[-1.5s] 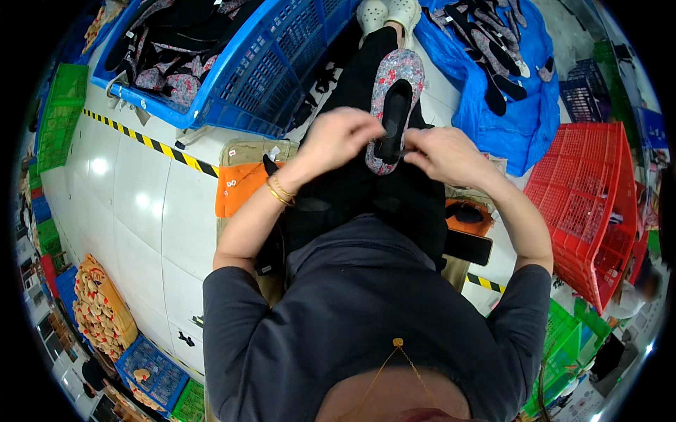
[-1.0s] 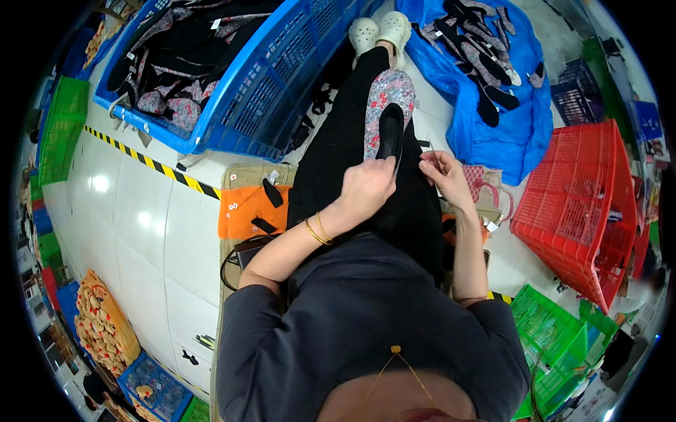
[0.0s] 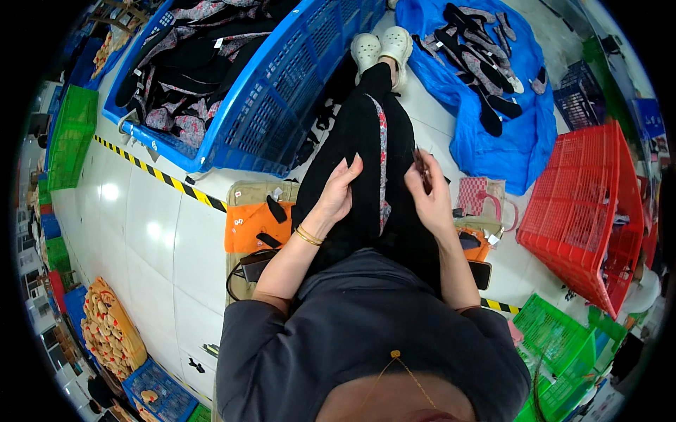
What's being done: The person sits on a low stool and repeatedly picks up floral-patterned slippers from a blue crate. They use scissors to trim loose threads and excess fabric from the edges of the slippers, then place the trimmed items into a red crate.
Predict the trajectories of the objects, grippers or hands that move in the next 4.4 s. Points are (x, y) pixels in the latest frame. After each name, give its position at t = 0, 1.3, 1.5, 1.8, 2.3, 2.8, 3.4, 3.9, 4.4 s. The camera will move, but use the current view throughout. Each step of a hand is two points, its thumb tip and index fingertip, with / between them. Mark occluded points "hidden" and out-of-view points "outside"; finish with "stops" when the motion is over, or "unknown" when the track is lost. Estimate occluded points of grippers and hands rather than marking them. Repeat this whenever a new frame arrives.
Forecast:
black thread snips: (421, 167) (412, 173) (470, 115) (447, 122) (436, 139) (459, 144) (440, 102) (410, 139) (378, 186)
floral slipper with black sole: (369, 169) (375, 148) (460, 58) hidden hidden hidden hidden hidden hidden
floral slipper with black sole: hidden (234, 63) (234, 63) (244, 67) (190, 32) (399, 123) (387, 137) (383, 145) (383, 144)
left hand: (355, 158)/(367, 155) (345, 160)/(341, 139) (212, 65)/(217, 63) (235, 98)/(218, 89) (172, 67)/(182, 57) (353, 162)/(363, 143) (358, 173)/(360, 155) (354, 197)/(357, 189) (358, 198)/(360, 192)
right hand: (407, 171)/(415, 153) (393, 190)/(396, 175) (485, 84)/(472, 79) (434, 118)/(429, 116) (426, 133)/(422, 130) (479, 112)/(453, 109) (420, 106)/(425, 111) (409, 150)/(415, 132) (386, 195)/(389, 179)

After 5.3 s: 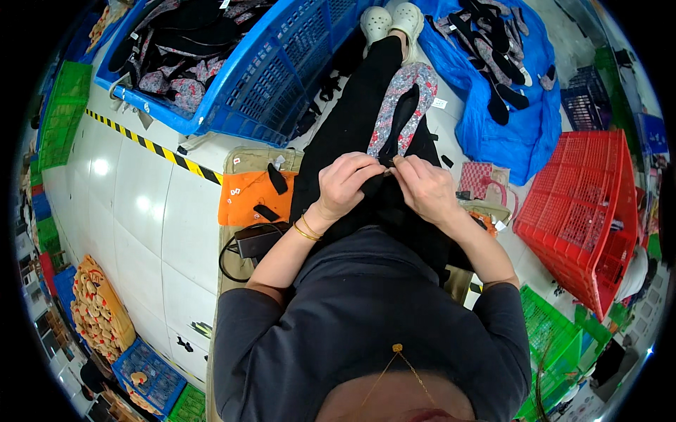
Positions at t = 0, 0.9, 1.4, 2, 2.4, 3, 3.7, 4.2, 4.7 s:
black thread snips: (392, 166) (427, 157) (427, 163) (414, 158) (429, 147) (450, 131) (434, 139) (428, 136) (447, 139)
floral slipper with black sole: (402, 116) (403, 118) (403, 116) (405, 118) (403, 118) (415, 118) (382, 145) (387, 165) (386, 133)
left hand: (375, 174)/(379, 168) (331, 170)/(338, 142) (400, 161)/(396, 149) (397, 147)/(392, 144) (385, 142)/(377, 135) (381, 147)/(385, 131) (370, 128)/(390, 132) (378, 141)/(399, 152) (387, 136)/(373, 128)
right hand: (397, 175)/(399, 160) (407, 164)/(412, 143) (410, 165)/(415, 147) (419, 169)/(423, 156) (426, 159)/(433, 147) (427, 131)/(421, 124) (428, 146)/(432, 129) (416, 143)/(418, 128) (433, 142)/(428, 132)

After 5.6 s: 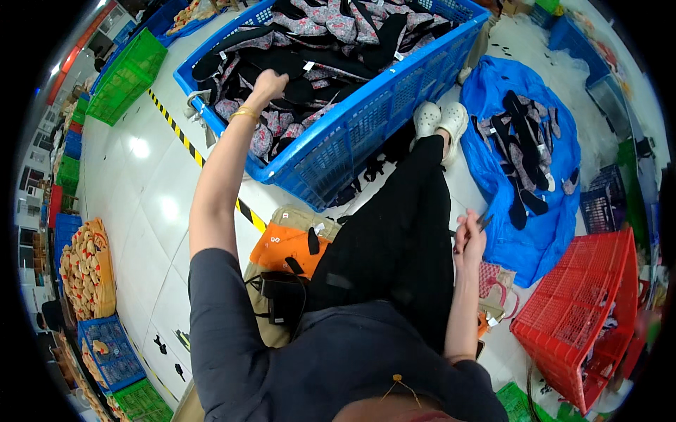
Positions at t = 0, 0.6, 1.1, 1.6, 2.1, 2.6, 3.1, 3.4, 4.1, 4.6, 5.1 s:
black thread snips: (481, 225) (467, 218) (486, 204) (468, 233) (468, 231) (437, 271) (427, 262) (419, 258) (457, 258) (450, 254) (428, 250)
floral slipper with black sole: (289, 88) (355, 49) (463, 195) (448, 207) (431, 209) (427, 205) stops
left hand: (289, 77)/(283, 82) (350, 68)/(347, 74) (425, 229)/(420, 215) (394, 185)/(398, 181) (410, 238)/(426, 228) (417, 255)/(431, 240) (399, 255)/(414, 255) (402, 257)/(413, 257) (382, 253)/(397, 253) (413, 253)/(412, 243) (411, 246)/(410, 242)
right hand: (476, 215)/(469, 211) (457, 213)/(452, 209) (466, 200)/(466, 190) (445, 230)/(459, 214) (446, 234)/(452, 216) (429, 264)/(427, 255) (428, 273)/(440, 256) (421, 266)/(428, 256) (440, 257)/(454, 249) (436, 252)/(444, 241) (428, 260)/(437, 247)

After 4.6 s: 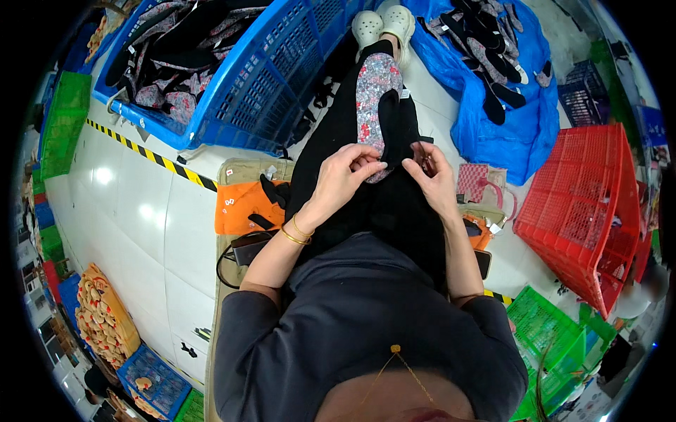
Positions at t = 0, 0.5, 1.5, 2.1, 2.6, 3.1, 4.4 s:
black thread snips: (425, 159) (396, 160) (447, 137) (409, 176) (416, 142) (416, 122) (422, 95)
floral slipper with black sole: (379, 116) (379, 116) (386, 122) (385, 147) (374, 159) (384, 168) (387, 97)
left hand: (380, 168)/(375, 157) (376, 161)/(374, 156) (363, 152)/(365, 134) (377, 143)/(380, 132) (361, 144)/(376, 138) (372, 148)/(392, 147) (327, 102)/(327, 80)
right hand: (407, 161)/(414, 146) (398, 172)/(406, 154) (421, 139)/(422, 131) (383, 170)/(398, 151) (411, 149)/(418, 133) (422, 129)/(415, 125) (410, 99)/(410, 91)

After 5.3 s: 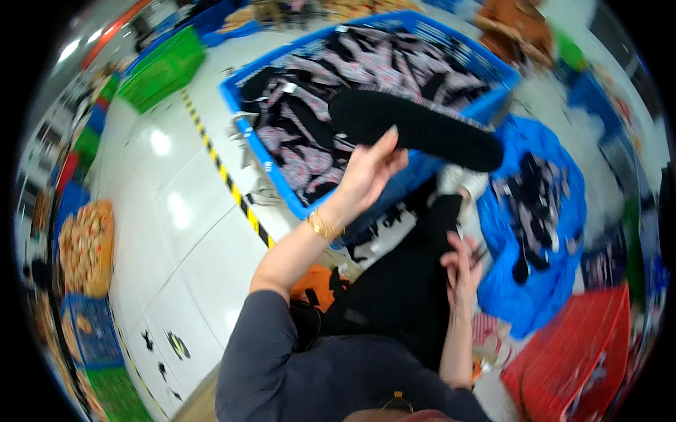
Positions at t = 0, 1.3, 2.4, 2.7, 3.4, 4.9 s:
black thread snips: (476, 256) (459, 293) (430, 294) (431, 297) (452, 299) (437, 305)
floral slipper with black sole: (414, 129) (451, 261) stops
left hand: (385, 134)/(395, 134) (442, 292)/(453, 282) (419, 296)/(430, 298) (418, 298)/(428, 301) (402, 314)/(424, 302) (427, 302)/(430, 297)
right hand: (463, 252)/(469, 239) (449, 292)/(458, 280) (437, 307)/(440, 293) (436, 307)/(440, 295) (437, 295)/(441, 295) (434, 311)/(444, 302)

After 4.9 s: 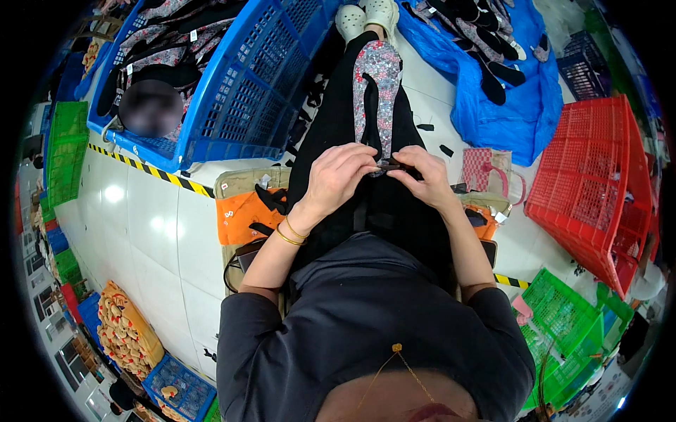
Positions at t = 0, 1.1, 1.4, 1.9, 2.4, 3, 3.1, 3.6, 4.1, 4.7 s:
black thread snips: (392, 165) (443, 131) (430, 147) (436, 110) (403, 121) (448, 111) (444, 121) (487, 109) hidden hidden
floral slipper with black sole: (376, 105) (383, 112) (365, 118) (366, 147) (354, 157) (373, 135) (378, 135) (473, 15) hidden hidden
floral slipper with black sole: hidden hidden hidden hidden hidden hidden hidden hidden outside (358, 31)
left hand: (372, 168)/(370, 161) (359, 161)/(352, 122) (355, 158)/(369, 131) (360, 192)/(360, 146) (343, 165)/(367, 169) (366, 182)/(356, 147) (367, 180)/(354, 144) (195, 77)/(195, 66) outside (283, 104)/(309, 94)
right hand: (393, 173)/(399, 157) (409, 131)/(406, 117) (406, 143)/(402, 131) (400, 110)/(402, 106) (403, 128)/(399, 112) (453, 105)/(436, 104) (448, 114)/(431, 103) (511, 78)/(494, 73) unknown

